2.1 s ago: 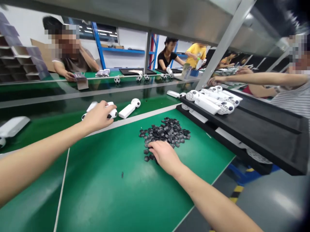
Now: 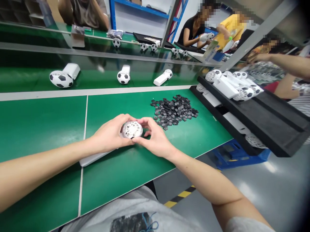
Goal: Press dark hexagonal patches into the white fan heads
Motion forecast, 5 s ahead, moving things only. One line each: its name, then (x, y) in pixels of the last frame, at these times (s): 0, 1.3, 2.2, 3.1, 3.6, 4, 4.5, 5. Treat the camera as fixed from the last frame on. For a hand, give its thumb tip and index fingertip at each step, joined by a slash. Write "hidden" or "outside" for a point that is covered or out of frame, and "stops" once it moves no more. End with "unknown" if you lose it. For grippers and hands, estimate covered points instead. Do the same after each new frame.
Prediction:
white soccer-ball handheld fan: (116, 140) (117, 129) (114, 128) (121, 125) (126, 124) stops
dark hexagonal patch: hidden (144, 136) (135, 137) hidden hidden hidden hidden hidden
dark hexagonal patch: hidden hidden hidden (156, 122) (156, 122) (141, 136) (141, 135) (130, 143)
left hand: (136, 141)/(135, 125) (129, 144)/(138, 122) (138, 141)/(136, 123) (131, 148)/(135, 125) (130, 144)/(135, 125) (121, 146)/(134, 127) (130, 147)/(135, 127) (132, 148)/(134, 128)
right hand: (134, 140)/(137, 124) (148, 138)/(142, 138) (136, 138)/(141, 137) (154, 120)/(154, 121) (156, 126)/(155, 124) (144, 135)/(140, 135) (143, 135)/(136, 134) (133, 142)/(132, 142)

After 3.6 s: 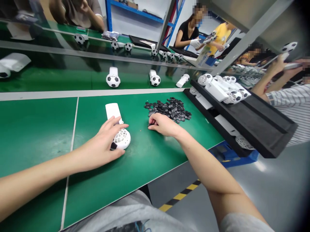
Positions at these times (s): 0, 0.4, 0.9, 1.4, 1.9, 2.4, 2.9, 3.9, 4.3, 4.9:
white soccer-ball handheld fan: (118, 127) (116, 129) (115, 128) (115, 127) (116, 126) (120, 127) (120, 128) (116, 131) (116, 129) (43, 55)
dark hexagonal patch: (150, 124) (134, 139) (133, 138) (122, 146) (123, 142) hidden hidden hidden hidden hidden
left hand: (123, 148)/(128, 127) (113, 150)/(127, 129) (122, 151)/(128, 130) (124, 152)/(128, 131) (126, 146)/(129, 133) (123, 147)/(130, 135) (121, 148)/(126, 132) (111, 142)/(115, 131) (110, 140)/(117, 131) (63, 77)/(58, 73)
right hand: (150, 128)/(149, 126) (137, 138)/(132, 138) (136, 138)/(129, 137) (124, 146)/(124, 146) (123, 143)/(129, 141) (141, 125)/(143, 126) (154, 119)/(154, 120) (112, 141)/(115, 133) (109, 139)/(113, 132) (163, 116)/(163, 114)

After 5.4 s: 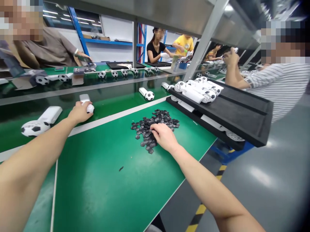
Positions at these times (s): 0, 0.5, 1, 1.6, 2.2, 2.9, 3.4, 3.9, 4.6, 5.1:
white soccer-ball handheld fan: (87, 104) (82, 167) (79, 200) (84, 200) (93, 192) (86, 193) (84, 188) (87, 186) (89, 186) (86, 190)
dark hexagonal patch: hidden (149, 130) (131, 162) (112, 184) hidden hidden hidden hidden hidden hidden
dark hexagonal patch: hidden hidden hidden hidden hidden (147, 156) (119, 182) hidden hidden hidden
dark hexagonal patch: hidden hidden hidden hidden hidden hidden hidden (141, 147) (140, 159) (111, 185)
left hand: (97, 108)/(92, 102) (92, 180)/(101, 159) (114, 183)/(112, 151) (120, 183)/(118, 154) (118, 180)/(115, 153) (104, 183)/(120, 159) (124, 186)/(120, 161) (116, 195)/(118, 164) (100, 201)/(113, 167) (98, 203)/(112, 171)
right hand: (153, 131)/(150, 130) (150, 131)/(147, 129) (135, 161)/(131, 162) (114, 181)/(115, 171) (134, 162)/(135, 155) (149, 157)/(143, 157) (122, 180)/(123, 179) (143, 152)/(142, 152) (143, 160)/(136, 159) (115, 185)/(111, 189)

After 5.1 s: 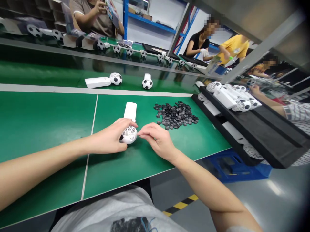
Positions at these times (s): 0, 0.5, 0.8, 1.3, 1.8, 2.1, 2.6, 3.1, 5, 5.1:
white soccer-ball handheld fan: (129, 124) (130, 124) (130, 123) (129, 122) (130, 121) (130, 122) (126, 124) (126, 122) (112, 92) (112, 92)
dark hexagonal patch: (139, 134) (139, 134) (141, 136) (132, 138) (132, 137) hidden hidden hidden hidden hidden
dark hexagonal patch: hidden hidden hidden hidden hidden hidden (159, 120) (122, 130) hidden hidden
left hand: (124, 143)/(137, 128) (126, 143)/(137, 129) (126, 143)/(137, 128) (135, 143)/(138, 131) (133, 139)/(137, 132) (134, 139)/(136, 129) (118, 138)/(123, 122) (120, 138)/(123, 121) unknown
right hand: (142, 135)/(137, 137) (140, 136)/(137, 131) (144, 135)/(143, 136) (133, 139)/(134, 138) (130, 138)/(137, 137) (157, 122)/(155, 121) (162, 123)/(157, 123) (124, 130)/(122, 130) (173, 121)/(174, 121) (174, 121)/(175, 120)

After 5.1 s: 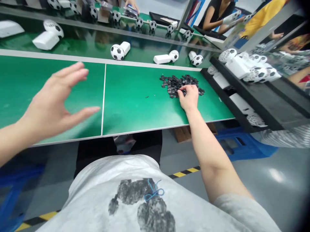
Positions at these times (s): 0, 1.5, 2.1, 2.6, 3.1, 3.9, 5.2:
white soccer-ball handheld fan: (9, 29) (4, 12) (65, 44) (116, 70) (138, 73) (137, 72) (130, 69)
dark hexagonal patch: hidden hidden (178, 91) (164, 88) (146, 92) hidden hidden
left hand: (96, 110)/(78, 73) (40, 39)/(31, 29) unknown
right hand: (178, 91)/(180, 91) (182, 97)/(180, 95) (179, 92)/(178, 93) (166, 88)/(165, 88) (148, 93)/(149, 93) (157, 77)/(154, 76) (148, 89)/(147, 89)

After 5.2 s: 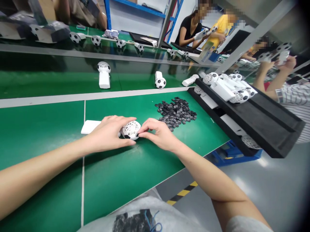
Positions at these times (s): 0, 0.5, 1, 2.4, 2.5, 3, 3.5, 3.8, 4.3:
white soccer-ball handheld fan: (114, 130) (115, 127) (124, 121) (129, 118) (129, 119) (130, 119) (129, 119) (125, 125) (126, 124)
dark hexagonal patch: hidden hidden (153, 124) (134, 134) (134, 134) hidden hidden hidden hidden
dark hexagonal patch: hidden hidden hidden hidden hidden hidden hidden (149, 117) (121, 134)
left hand: (134, 140)/(136, 120) (136, 138)/(138, 124) (138, 144)/(139, 123) (135, 137)/(137, 124) (134, 137)/(137, 125) (131, 137)/(137, 125) (133, 137)/(132, 123) (116, 138)/(125, 122) (121, 137)/(125, 124)
right hand: (139, 135)/(139, 136) (140, 132)/(142, 127) (153, 126)/(152, 124) (134, 134)/(135, 124) (134, 135)/(135, 125) (156, 111)/(157, 112) (163, 110)/(161, 112) (150, 118)/(148, 116) (123, 132)/(121, 134)

